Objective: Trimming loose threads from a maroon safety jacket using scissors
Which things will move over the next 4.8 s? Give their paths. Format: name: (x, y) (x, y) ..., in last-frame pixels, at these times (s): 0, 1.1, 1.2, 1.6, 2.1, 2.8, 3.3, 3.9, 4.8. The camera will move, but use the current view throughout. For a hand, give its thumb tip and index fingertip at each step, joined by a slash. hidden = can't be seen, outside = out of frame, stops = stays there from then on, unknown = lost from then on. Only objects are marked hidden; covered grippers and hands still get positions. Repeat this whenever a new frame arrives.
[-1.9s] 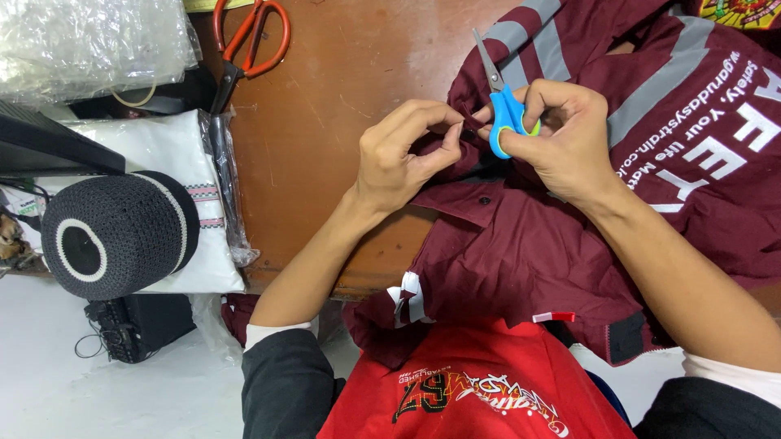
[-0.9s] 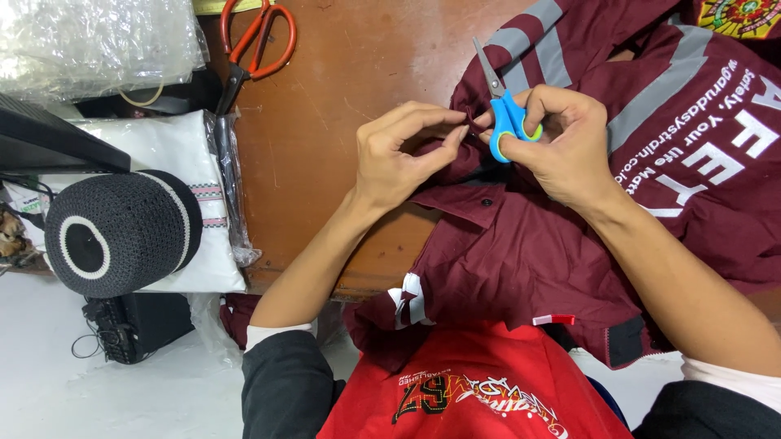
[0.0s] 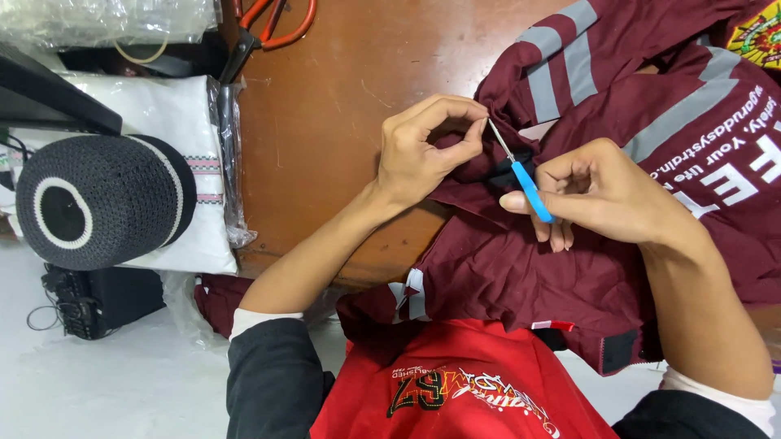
blue-handled scissors: (521, 174) (545, 139) (551, 118) (548, 100) (553, 103) (556, 102) (550, 108) stops
maroon safety jacket: (610, 190) (607, 192) (607, 192) (611, 194) (616, 198) (638, 202) stops
left hand: (481, 125)/(482, 121) (453, 96)/(455, 88) (435, 73)/(438, 68) outside outside (501, 135)/(497, 112) (508, 138)/(508, 128) (493, 134)/(494, 134) (502, 133)/(496, 131)
right hand: (504, 208)/(555, 231) (522, 179)/(562, 192) (529, 147)/(571, 159) (537, 129)/(571, 148) (542, 129)/(575, 146) (527, 134)/(576, 149) (527, 143)/(571, 156) stops

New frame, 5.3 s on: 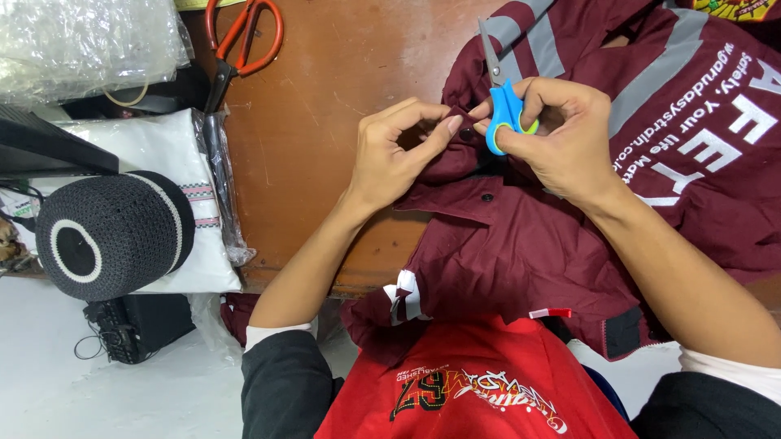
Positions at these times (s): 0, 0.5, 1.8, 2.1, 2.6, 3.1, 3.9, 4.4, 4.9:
blue-handled scissors: (502, 94) (509, 95) (503, 99) (509, 93) (513, 81) (515, 79) (518, 89) (517, 92) (498, 95)
left hand: (456, 124)/(455, 122) (460, 133)/(454, 118) (459, 135)/(458, 132) (455, 136)/(456, 134) outside (412, 34)/(410, 27) (444, 158)/(441, 130) (380, 133)/(399, 148) (444, 150)/(427, 177)
right hand: (487, 130)/(527, 138) (484, 130)/(531, 139) (486, 135)/(529, 144) (491, 130)/(532, 139) (504, 115)/(538, 128) (510, 114)/(542, 125) (499, 120)/(545, 139) (501, 125)/(544, 139) (477, 137)/(525, 141)

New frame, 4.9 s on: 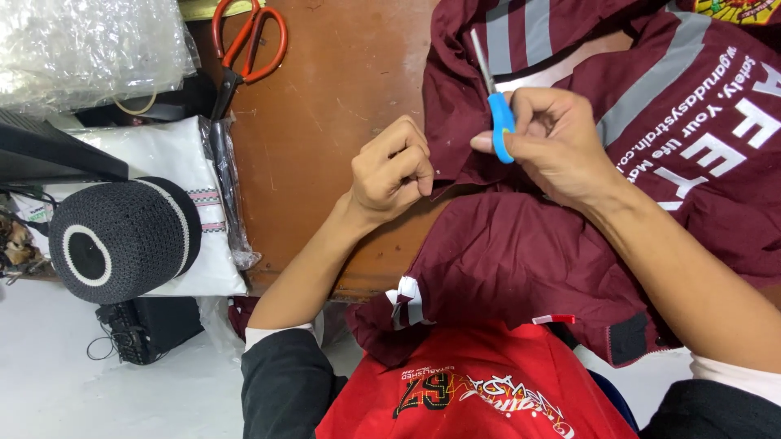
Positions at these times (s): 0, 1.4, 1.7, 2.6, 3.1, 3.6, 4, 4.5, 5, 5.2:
blue-handled scissors: (497, 102) (514, 86) (508, 89) (504, 96) (512, 91) stops
left hand: (442, 157)/(426, 184) (452, 149)/(451, 147) (351, 30)/(366, 14) (449, 87)/(434, 97) (421, 101)/(428, 94) (401, 80)/(404, 85) outside (448, 143)/(426, 89) (468, 208)/(454, 196) (371, 75)/(381, 76)
right hand: (476, 144)/(525, 147) (495, 122)/(543, 129) (498, 127)/(539, 132) (498, 129)/(534, 139) (501, 128)/(540, 135) (502, 130)/(537, 137) (501, 130)/(539, 137) (506, 128)/(539, 135) stops

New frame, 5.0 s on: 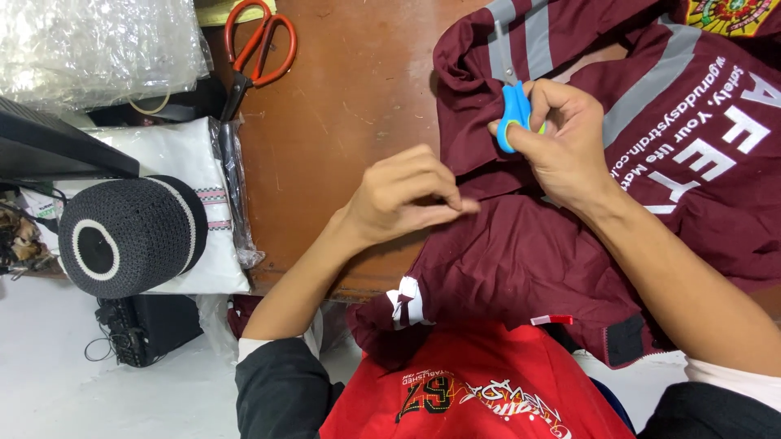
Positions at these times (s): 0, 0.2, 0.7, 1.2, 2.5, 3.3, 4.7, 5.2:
blue-handled scissors: (512, 93) (514, 91) (515, 92) (494, 115) (499, 111) (508, 106) (502, 106) (510, 99)
left hand: (469, 206)/(456, 195) (378, 78)/(387, 80) (458, 173)/(453, 144) (453, 182)/(438, 186) outside (464, 143)/(455, 128) (417, 82)/(428, 82) (416, 104)/(425, 75)
right hand: (504, 129)/(540, 137) (505, 127)/(542, 136) (507, 128)/(541, 136) (486, 154)/(522, 151) (498, 155)/(530, 150) (513, 146)/(539, 140) (498, 143)/(537, 142) (512, 135)/(549, 136)

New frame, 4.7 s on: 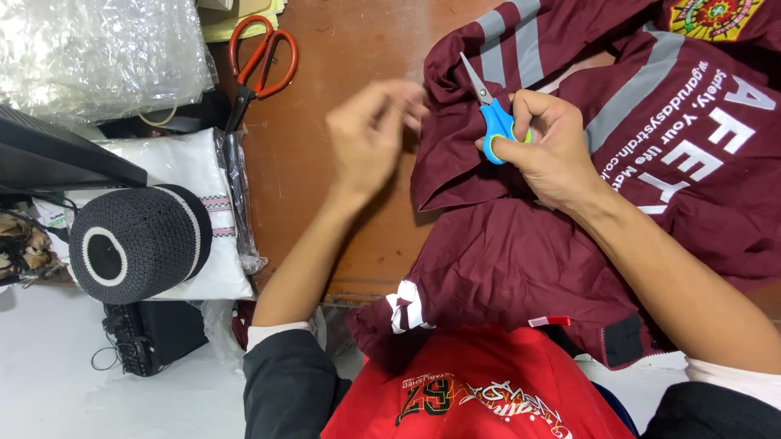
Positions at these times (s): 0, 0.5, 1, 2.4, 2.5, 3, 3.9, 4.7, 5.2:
blue-handled scissors: (492, 112) (500, 105) (514, 100) (511, 94) (506, 102) (477, 136) (484, 128) (495, 112) (534, 95)
left hand: (409, 90)/(419, 90) (408, 112)/(417, 83) (467, 187)/(453, 165) (441, 158)/(423, 154) (432, 144)/(419, 139) (446, 167)/(438, 158) (440, 168)/(430, 175) (405, 126)/(410, 128) (419, 140)/(421, 142)
right hand: (489, 147)/(525, 145) (503, 140)/(537, 139) (516, 137)/(549, 136) (485, 119)/(519, 137) (473, 126)/(513, 144) (476, 158)/(509, 169) (481, 147)/(516, 162) (484, 143)/(518, 152) (491, 122)/(534, 144)

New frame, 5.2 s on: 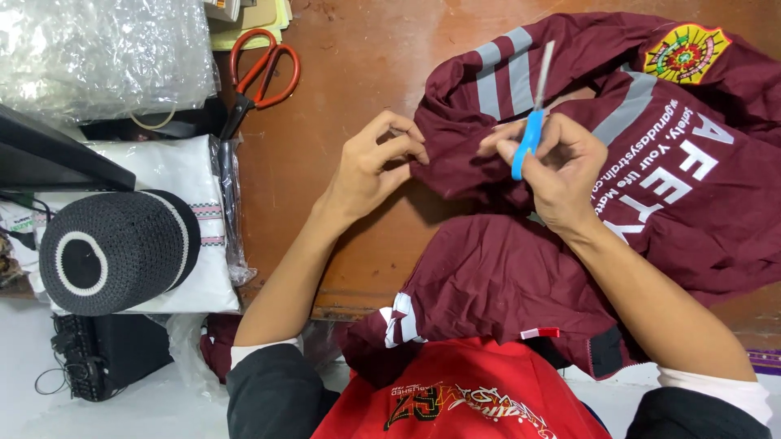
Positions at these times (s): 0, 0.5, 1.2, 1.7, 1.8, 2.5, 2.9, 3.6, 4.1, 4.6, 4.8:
blue-handled scissors: (535, 119) (497, 125) (493, 120) (505, 109) (507, 109) (499, 115) (501, 118) (506, 119) (506, 117) stops
left hand: (423, 156)/(426, 158) (392, 142)/(413, 160) (448, 166)/(443, 118) (447, 177)/(448, 124) (448, 177)/(447, 122) (475, 140)/(473, 124) (429, 100)/(432, 98) (306, 3)/(310, 23) (320, 16)/(321, 7) (447, 169)/(422, 125) (448, 164)/(446, 134)
right hand: (494, 142)/(533, 164) (483, 157)/(509, 166) (469, 145)/(502, 161) (488, 139)/(518, 148) (488, 136)/(523, 146) (492, 147)/(514, 152) (492, 147)/(513, 153) (493, 148)/(530, 156) (494, 144)/(530, 154) (492, 140)/(528, 150) (484, 140)/(520, 149)

